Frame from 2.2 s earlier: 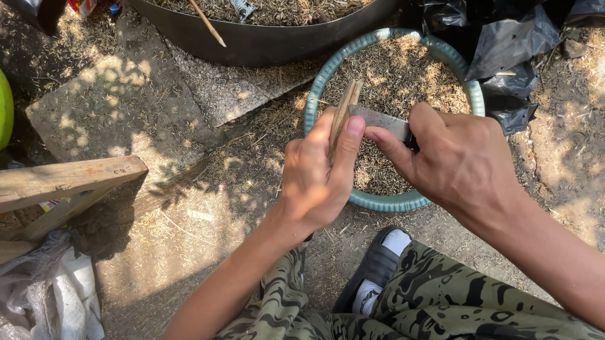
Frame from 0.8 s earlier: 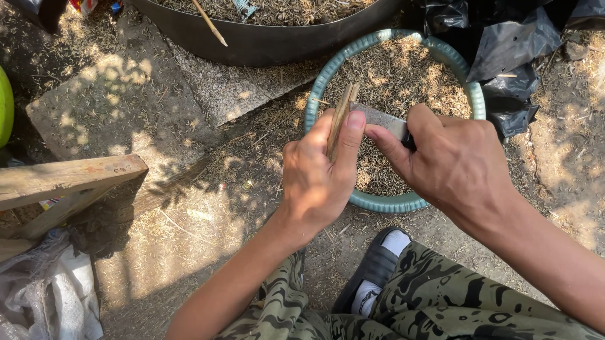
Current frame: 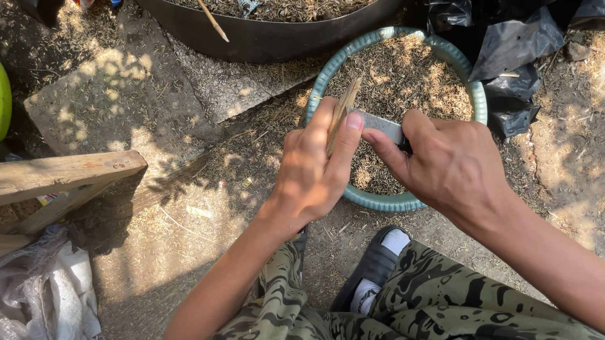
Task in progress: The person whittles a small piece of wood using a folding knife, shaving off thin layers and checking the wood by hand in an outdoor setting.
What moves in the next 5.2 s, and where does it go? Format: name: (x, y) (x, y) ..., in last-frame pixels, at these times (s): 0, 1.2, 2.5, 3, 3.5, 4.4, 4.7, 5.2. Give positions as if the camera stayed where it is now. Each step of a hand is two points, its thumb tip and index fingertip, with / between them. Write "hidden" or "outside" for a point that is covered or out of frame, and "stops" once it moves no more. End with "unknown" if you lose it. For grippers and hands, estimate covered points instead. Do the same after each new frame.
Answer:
left hand: (356, 115)/(352, 114) (355, 125)/(353, 115) (359, 127)/(359, 131) (357, 127)/(354, 121) (356, 136)/(356, 110) (356, 112)/(358, 123) (346, 141)/(350, 113) (357, 111)/(361, 127)
right hand: (371, 138)/(420, 155) (373, 138)/(419, 152) (377, 137)/(426, 152) (375, 138)/(422, 151) (377, 136)/(421, 151) (373, 125)/(420, 147) stops

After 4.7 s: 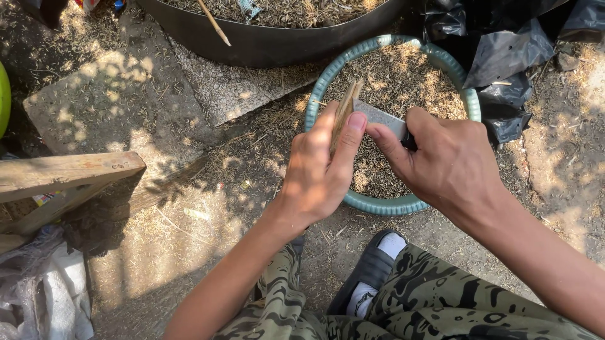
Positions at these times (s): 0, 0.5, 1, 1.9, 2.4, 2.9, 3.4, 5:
folding knife with black handle: (402, 130) (402, 128) (403, 126) (402, 127) (399, 125) (395, 122) (416, 76) hidden
left hand: (349, 143)/(354, 115) (361, 114)/(363, 129) (362, 110)/(366, 127) (357, 115)/(359, 129) (355, 109)/(360, 118) (353, 105)/(360, 115) (359, 112)/(362, 136) outside
right hand: (374, 133)/(420, 152) (376, 131)/(416, 148) (377, 129)/(418, 147) (374, 132)/(419, 150) (370, 127)/(413, 147) (367, 123)/(408, 145) (400, 77)/(425, 113) (459, 188)/(465, 186)

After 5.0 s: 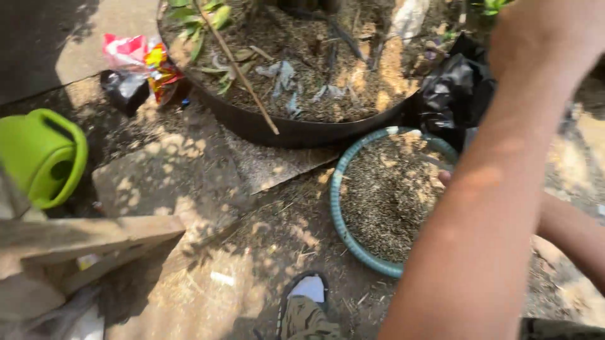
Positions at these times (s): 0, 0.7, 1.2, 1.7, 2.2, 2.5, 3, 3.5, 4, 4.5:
wooden stick with black-wrapped grip: hidden (277, 101) (267, 132) (288, 118) (333, 176) (352, 155) (383, 192) (393, 203) (387, 155) (393, 120)
folding knife with black handle: hidden (368, 199) (365, 207) (391, 185) (441, 145) (451, 163) (480, 164) (489, 171) (466, 161) (457, 155)
left hand: outside (283, 124)/(274, 116) (267, 149)/(260, 139) (307, 103)/(308, 84) (346, 170)/(357, 156) (353, 155)/(374, 148) (395, 209)/(412, 162) (409, 226)/(422, 185) (393, 163)/(393, 128) (404, 142)/(403, 95)
right hand: (451, 205)/(458, 204) (350, 209)/(373, 194) (360, 209)/(375, 211) (408, 154)/(405, 182) (445, 150)/(427, 177) (450, 163)/(447, 183) (476, 160)/(473, 182) (483, 170)/(480, 190) (459, 159)/(466, 180) (430, 156)/(464, 159)

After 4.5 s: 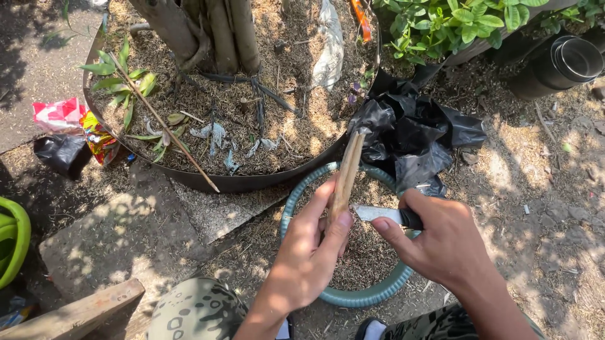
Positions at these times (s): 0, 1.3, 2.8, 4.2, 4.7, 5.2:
wooden stick with black-wrapped grip: (340, 196) (297, 196) (297, 188) (357, 198) stops
folding knife with black handle: (399, 217) (361, 207) (342, 209) (420, 206) (415, 212) (409, 212)
left hand: (350, 215)/(346, 174) (329, 199)/(325, 189) (314, 192)/(299, 213) (361, 213)/(380, 190) (365, 212)/(366, 178) (369, 213)/(367, 179)
right hand: (377, 221)/(407, 219) (367, 219)/(369, 198) (347, 216)/(348, 199) (400, 216)/(424, 216) (380, 217)/(423, 216) (377, 217)/(423, 224)

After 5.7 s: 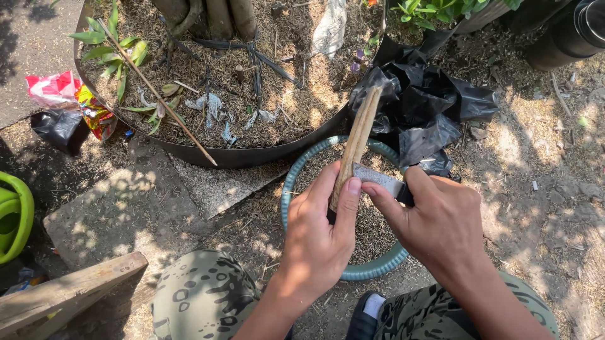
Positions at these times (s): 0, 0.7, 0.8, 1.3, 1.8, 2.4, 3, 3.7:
wooden stick with black-wrapped grip: (349, 166) (347, 167) (347, 166) (349, 166) (346, 161) (346, 154) (324, 153) (330, 154)
folding knife with black handle: (399, 189) (396, 188) (397, 186) (397, 187) (391, 180) (386, 173) (380, 165) (379, 167)
left hand: (357, 182)/(358, 169) (357, 179)/(359, 168) (357, 177)/(357, 171) (355, 179)/(355, 168) (352, 170)/(353, 165) (348, 171)/(349, 157) (326, 164)/(331, 154) (333, 170)/(336, 163)
right hand: (366, 192)/(416, 209) (363, 189)/(412, 206) (364, 187)/(412, 206) (366, 186)/(409, 205) (361, 182)/(404, 199) (360, 171)/(399, 190) (357, 166)/(388, 171) (352, 173)/(390, 172)

